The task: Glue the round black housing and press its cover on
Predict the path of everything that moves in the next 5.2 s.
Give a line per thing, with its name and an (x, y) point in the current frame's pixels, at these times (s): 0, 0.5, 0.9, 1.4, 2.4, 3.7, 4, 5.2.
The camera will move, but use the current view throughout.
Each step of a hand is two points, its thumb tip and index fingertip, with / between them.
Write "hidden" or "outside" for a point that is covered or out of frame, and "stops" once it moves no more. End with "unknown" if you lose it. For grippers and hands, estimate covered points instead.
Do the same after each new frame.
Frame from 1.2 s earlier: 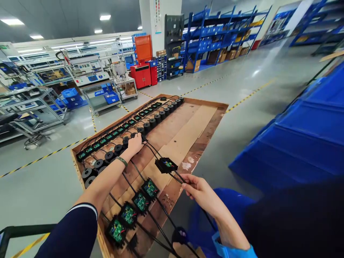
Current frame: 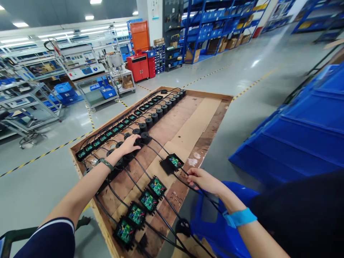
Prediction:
left hand: (141, 144)/(141, 138) (150, 157)/(156, 153) (158, 162)/(159, 161) (153, 161)/(154, 160) (169, 198)/(167, 172) (172, 181)/(171, 167) (170, 177)/(171, 166) (170, 186)/(171, 172)
right hand: (187, 177)/(187, 178) (173, 161)/(174, 154) (179, 183)/(178, 184) (179, 178)/(177, 180) (190, 186)/(197, 177) unknown

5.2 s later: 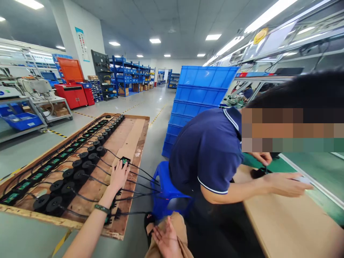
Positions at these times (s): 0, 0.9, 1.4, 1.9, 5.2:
left hand: (129, 170)/(127, 163) (139, 212)/(142, 199) (140, 209)/(137, 194) (125, 177)/(127, 168) unknown
right hand: (169, 216)/(161, 221) (170, 240)/(162, 237) (163, 229)/(153, 232) (158, 179)/(152, 184) unknown

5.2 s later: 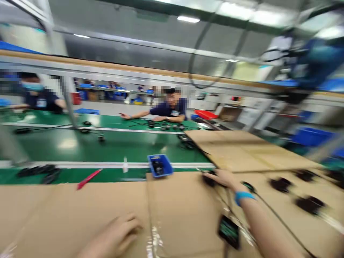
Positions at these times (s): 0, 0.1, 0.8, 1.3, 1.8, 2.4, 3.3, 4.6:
round black housing with cabled driver box: (210, 178) (210, 179) (214, 178) (214, 177) (221, 173) (226, 180) (47, 199) (17, 198)
round black housing with cabled driver box: (248, 188) (248, 188) (248, 188) (232, 174) (237, 172) (240, 178) (45, 206) (27, 192)
round black housing with cabled driver box: hidden hidden (252, 190) (235, 185) (239, 182) (243, 185) (61, 204) (41, 192)
left hand: (136, 236)/(147, 235) (141, 229)/(150, 231) (218, 185)/(214, 171) (221, 184)/(218, 176) (226, 178)/(223, 171) (235, 189)/(224, 178) (37, 211)/(42, 198) (43, 225)/(47, 229)
right hand: (203, 173)/(204, 169) (208, 176)/(209, 171) (246, 189)/(240, 181) (226, 182)/(221, 173) (231, 180)/(226, 174) (232, 185)/(223, 176) (44, 204)/(50, 193) outside

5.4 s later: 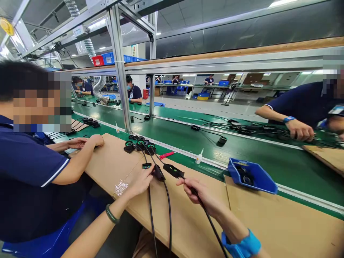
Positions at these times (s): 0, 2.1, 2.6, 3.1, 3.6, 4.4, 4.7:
round black housing with cabled driver box: (150, 149) (192, 191) (187, 179) (190, 185) (190, 187) (193, 188) (193, 187)
small white glue bottle: (199, 158) (199, 158) (202, 154) (226, 190) (230, 201) (234, 204) (231, 197)
left hand: (154, 175)/(156, 164) (198, 174)/(198, 186) (194, 188)/(193, 179) (196, 198)/(200, 179) (200, 199)/(196, 182) (191, 192)/(196, 180) (196, 197)/(198, 177)
right hand: (183, 178)/(177, 185) (203, 183)/(202, 187) (197, 149)/(198, 151) (230, 185)/(225, 188) (232, 197)/(228, 193) (237, 194)/(233, 194) (234, 191)/(230, 189)

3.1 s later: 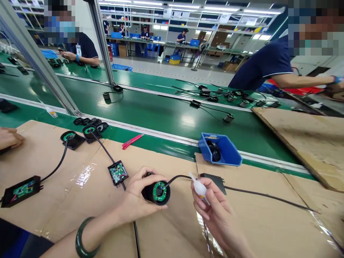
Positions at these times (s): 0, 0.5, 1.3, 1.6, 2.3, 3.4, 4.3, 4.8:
small white glue bottle: (199, 188) (203, 199) (207, 203) (205, 194) (209, 198) (191, 208) (191, 206) (192, 205)
left hand: (165, 207)/(169, 181) (170, 206)/(164, 182) (158, 199)/(164, 185) (164, 205)/(166, 180) (156, 200)/(165, 183) stops
right hand: (206, 187)/(198, 186) (207, 202)/(201, 189) (213, 195)/(205, 188) (210, 193)/(203, 183) (204, 194)/(201, 189) (182, 208)/(180, 198) (183, 206)/(180, 198) (183, 203)/(181, 195)

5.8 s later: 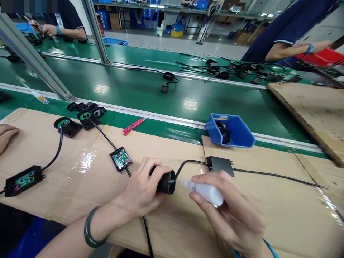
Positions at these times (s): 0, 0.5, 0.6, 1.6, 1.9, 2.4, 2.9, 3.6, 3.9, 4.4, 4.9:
round black housing with cabled driver box: (166, 181) (165, 182) (165, 182) (164, 181) (165, 182) (166, 182) (166, 182) (167, 183) (165, 180) (161, 174) (162, 175)
small white glue bottle: (206, 192) (209, 194) (208, 195) (217, 200) (214, 204) (216, 201) (209, 201) (210, 200) (236, 180) (183, 122) (182, 123)
left hand: (158, 184)/(171, 170) (158, 182)/(171, 171) (157, 182)/(171, 172) (160, 177)/(171, 170) (159, 177)/(171, 171) (163, 179)/(172, 172) (185, 202)/(170, 175) (188, 202)/(171, 175) (175, 193)/(168, 171) (166, 186)/(164, 166) (164, 186)/(167, 167)
right hand: (195, 190)/(193, 184) (197, 192)/(195, 186) (196, 192)/(195, 186) (201, 194)/(202, 189) (198, 198)/(198, 192) (202, 196)/(201, 190) (193, 196)/(196, 188) (191, 196)/(193, 188) (223, 177)/(223, 169) (178, 118)/(180, 118) (173, 156)/(173, 159)

